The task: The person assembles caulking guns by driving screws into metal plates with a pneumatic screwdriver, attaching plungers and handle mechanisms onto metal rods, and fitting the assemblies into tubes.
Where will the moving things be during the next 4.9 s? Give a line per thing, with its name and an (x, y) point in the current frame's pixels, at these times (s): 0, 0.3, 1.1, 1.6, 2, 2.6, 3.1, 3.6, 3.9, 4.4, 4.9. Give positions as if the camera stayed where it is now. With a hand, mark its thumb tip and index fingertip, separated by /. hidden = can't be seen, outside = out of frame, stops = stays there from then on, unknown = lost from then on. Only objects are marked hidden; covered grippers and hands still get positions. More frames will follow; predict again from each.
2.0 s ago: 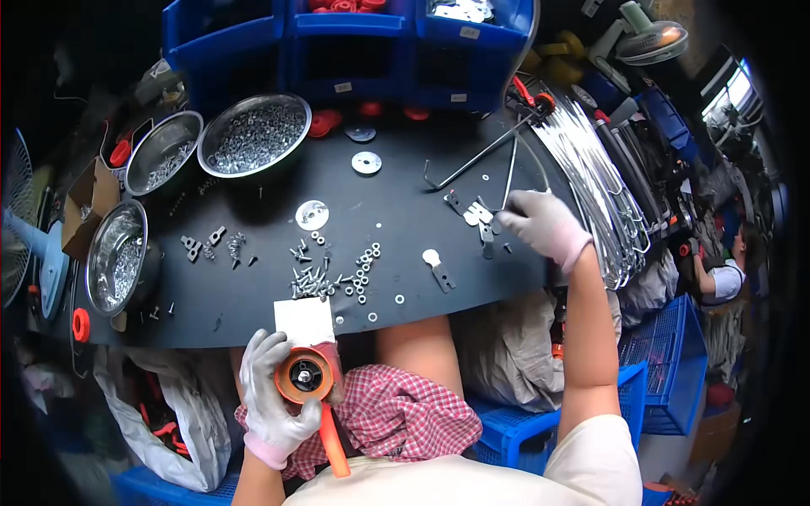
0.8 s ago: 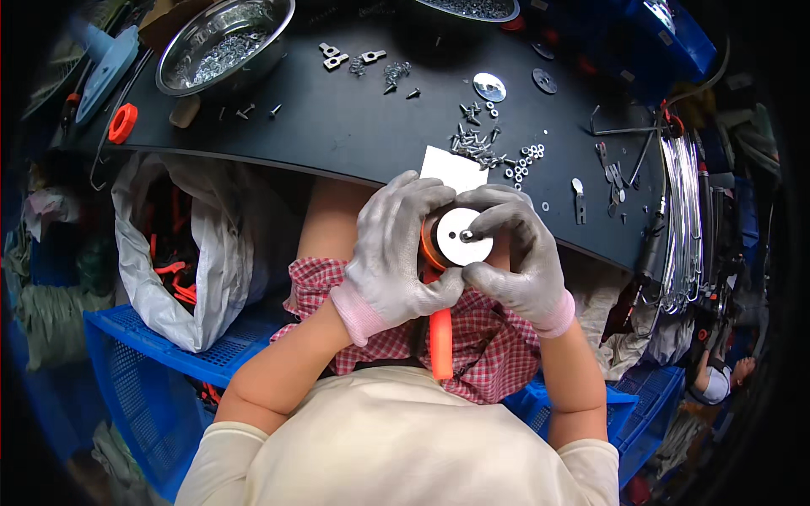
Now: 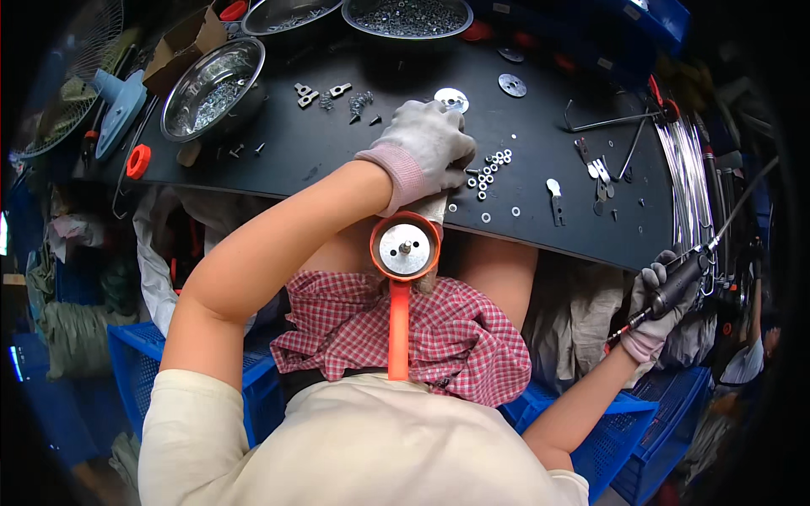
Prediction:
caulking gun handle assembly with orange cup and rod: (405, 250) (405, 250) (405, 250) (405, 250) (415, 254) (424, 255) (425, 255) (419, 246) (416, 247) (423, 245) (415, 266)
round metal plate with holes: (405, 248) (405, 248) (405, 248) (405, 248) (419, 253) (428, 259) (435, 257) (435, 241) (435, 241) (443, 242) (418, 267)
black pneumatic screwdriver: (677, 285) (705, 300) (638, 336) (655, 320) (665, 289) (609, 262) (592, 259) (503, 194) (451, 205) (650, 180) (659, 288)
small silver screw: hidden hidden (435, 280) (496, 255) (535, 254) (476, 246) (434, 254) hidden hidden hidden hidden
left hand: (456, 179)/(458, 159) (463, 127)/(466, 138) (393, 269)/(406, 243) (418, 335)/(410, 250) (438, 349)/(421, 277) (440, 305)/(417, 274) (417, 298)/(422, 268) (427, 274)/(403, 245) (429, 269)/(402, 242) (419, 283)/(421, 251) (425, 130)/(434, 116)
right hand: (691, 280)/(678, 251) (745, 307)/(751, 260) (698, 381)/(701, 328) (697, 340)/(702, 314) (694, 293)/(680, 286) (604, 231)/(614, 212) (578, 251)/(608, 220) (511, 158)/(516, 62) (469, 194)/(452, 67) (729, 180)/(663, 51) (701, 295)/(692, 228)

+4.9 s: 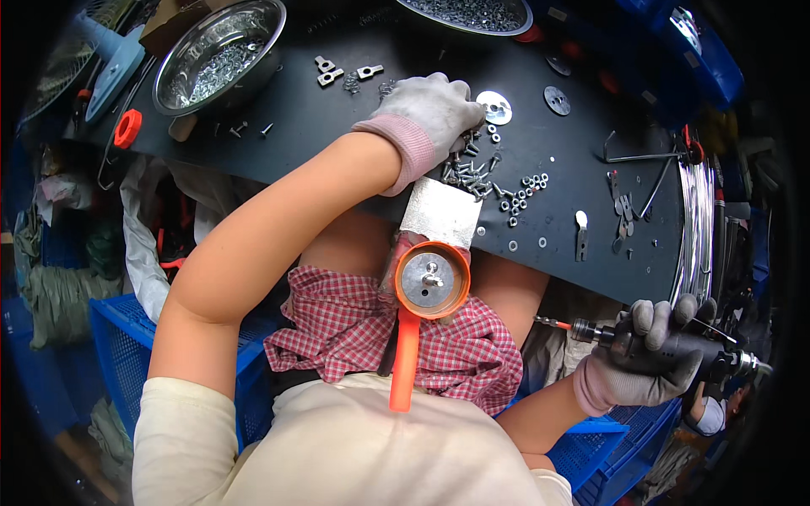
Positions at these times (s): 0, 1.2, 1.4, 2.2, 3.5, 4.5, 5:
round metal plate with holes: (428, 280) hidden hidden (447, 265) (428, 282) stops
black pneumatic screwdriver: (664, 350) (654, 332) (646, 335) (584, 356) (674, 295) (658, 284) (658, 284)
small silver screw: hidden (458, 281) (445, 274) (427, 294) hidden hidden hidden
left hand: (456, 131)/(468, 117) (446, 261)/(435, 245) (434, 272)/(425, 254) (476, 317)/(457, 201) (349, 166)/(334, 127) (217, 101)/(223, 78) (231, 70)/(233, 59)
right hand: (697, 366)/(707, 302) (674, 348)/(679, 310) (695, 375)/(700, 335) (641, 421)/(661, 318) (666, 288)/(680, 285) (529, 40)/(529, 28) (598, 54)/(605, 54)

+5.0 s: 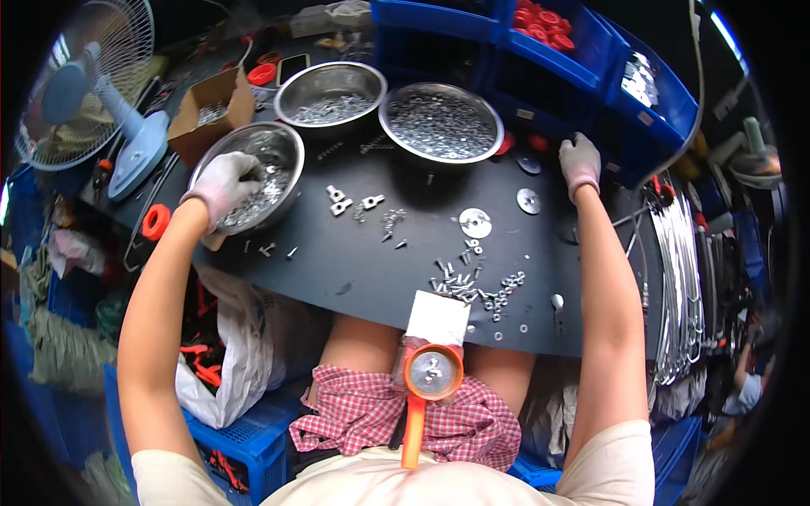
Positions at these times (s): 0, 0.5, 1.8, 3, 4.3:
red plastic plunger disc: hidden hidden (581, 236) (519, 371) (442, 368)
bunch of small metal washers: hidden hidden hidden (399, 274) (382, 272)
left hand: (259, 188)/(259, 176) (270, 189)/(278, 165) (360, 244)/(365, 232) (395, 292)/(391, 278) (452, 385)/(453, 340)
right hand: (568, 141)/(575, 138) (566, 170)/(575, 154) (571, 238)/(580, 204) (519, 369)/(526, 344) (502, 318)/(506, 310)

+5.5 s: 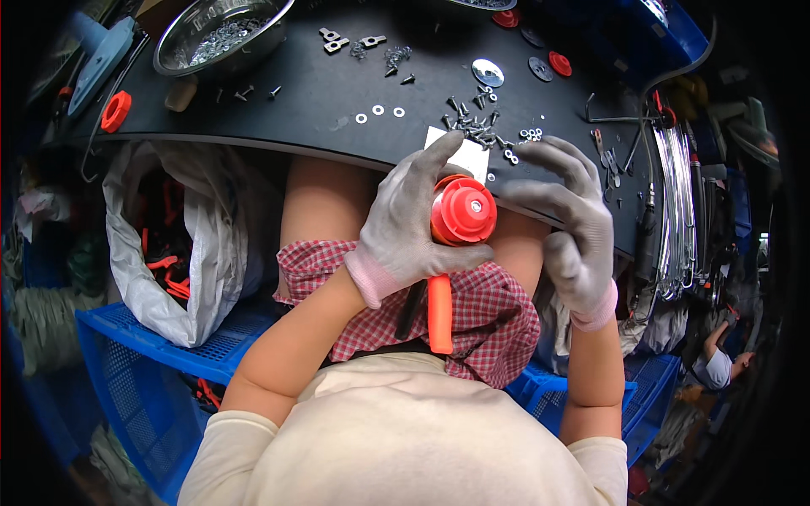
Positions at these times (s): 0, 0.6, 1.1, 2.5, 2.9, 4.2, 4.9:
caulking gun handle assembly with orange cup and rod: (452, 221) (620, 455) (697, 442) (600, 415) (466, 331) (393, 242) (605, 261)
red plastic plunger disc: (466, 210) hidden hidden (630, 432) (560, 384) (669, 311) hidden
black metal tube: hidden hidden hidden (561, 435) (510, 398) (701, 373) (674, 363)
left hand: (485, 256)/(457, 140) (578, 431)/(619, 409) (474, 444)/(460, 412) (546, 368)/(511, 347) (473, 347)/(455, 294) (291, 233)/(304, 219) (561, 276)/(651, 196)
right hand: (532, 272)/(498, 212) (552, 425)/(573, 394) (669, 393)/(670, 392) (642, 438)/(641, 425) (504, 391)/(502, 383) (718, 412)/(718, 389) (631, 330)/(629, 245)

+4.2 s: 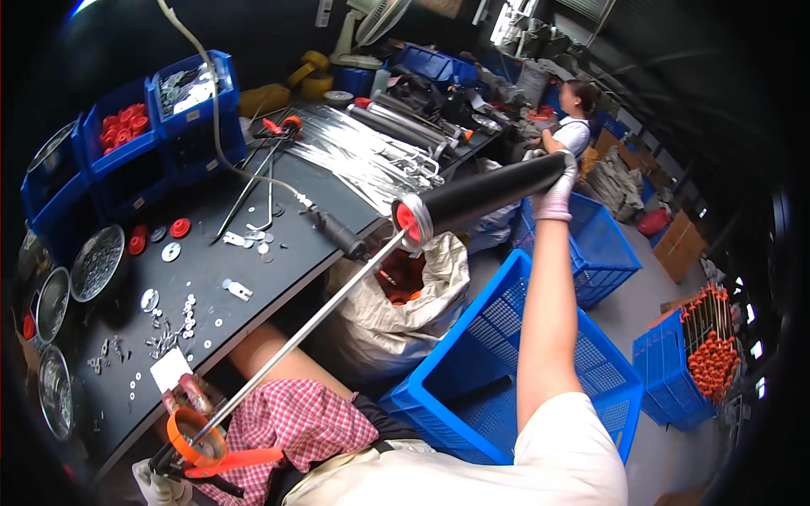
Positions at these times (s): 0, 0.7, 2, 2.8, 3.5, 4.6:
caulking gun handle assembly with orange cup and rod: (196, 439) (202, 353) (154, 478) (161, 479) (164, 476) hidden
black metal tube: (487, 192) (298, 324) (173, 276) (301, 414) (295, 417) hidden
orange end cap: hidden hidden hidden (419, 333) (404, 337) (161, 487)
left hand: (153, 475)/(162, 465) (224, 375)/(161, 309) (172, 472)/(127, 427) (191, 488)/(160, 448) (198, 497)/(168, 449) unknown
right hand: (571, 152)/(543, 152) (244, 362)/(228, 309) (395, 293)/(399, 288) (424, 373)/(391, 303) (422, 378)/(374, 294) outside/(111, 457)

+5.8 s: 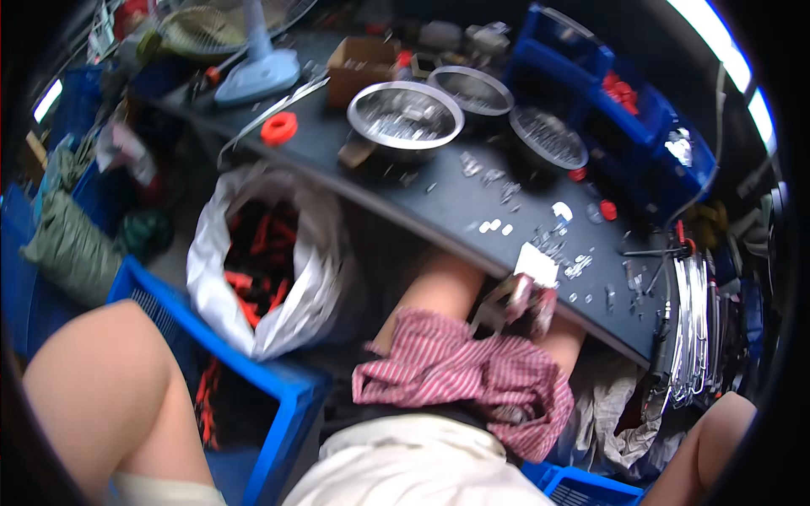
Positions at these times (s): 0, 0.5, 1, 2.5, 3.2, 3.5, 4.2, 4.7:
black pneumatic screwdriver: (661, 348) (661, 348) (661, 348) (661, 348) (661, 348) (661, 348) (650, 351) (664, 323)
caulking gun handle assembly with orange cup and rod: (685, 247) (685, 247) (685, 247) (694, 165) (560, 234) (557, 276) (528, 298) (528, 298)
left hand: (43, 275)/(67, 185) (231, 262)/(243, 207) (487, 251)/(494, 180) (724, 165)/(708, 141) (544, 253)/(563, 221) (544, 280)/(564, 244) (560, 270)/(589, 243) (669, 343)/(682, 277)

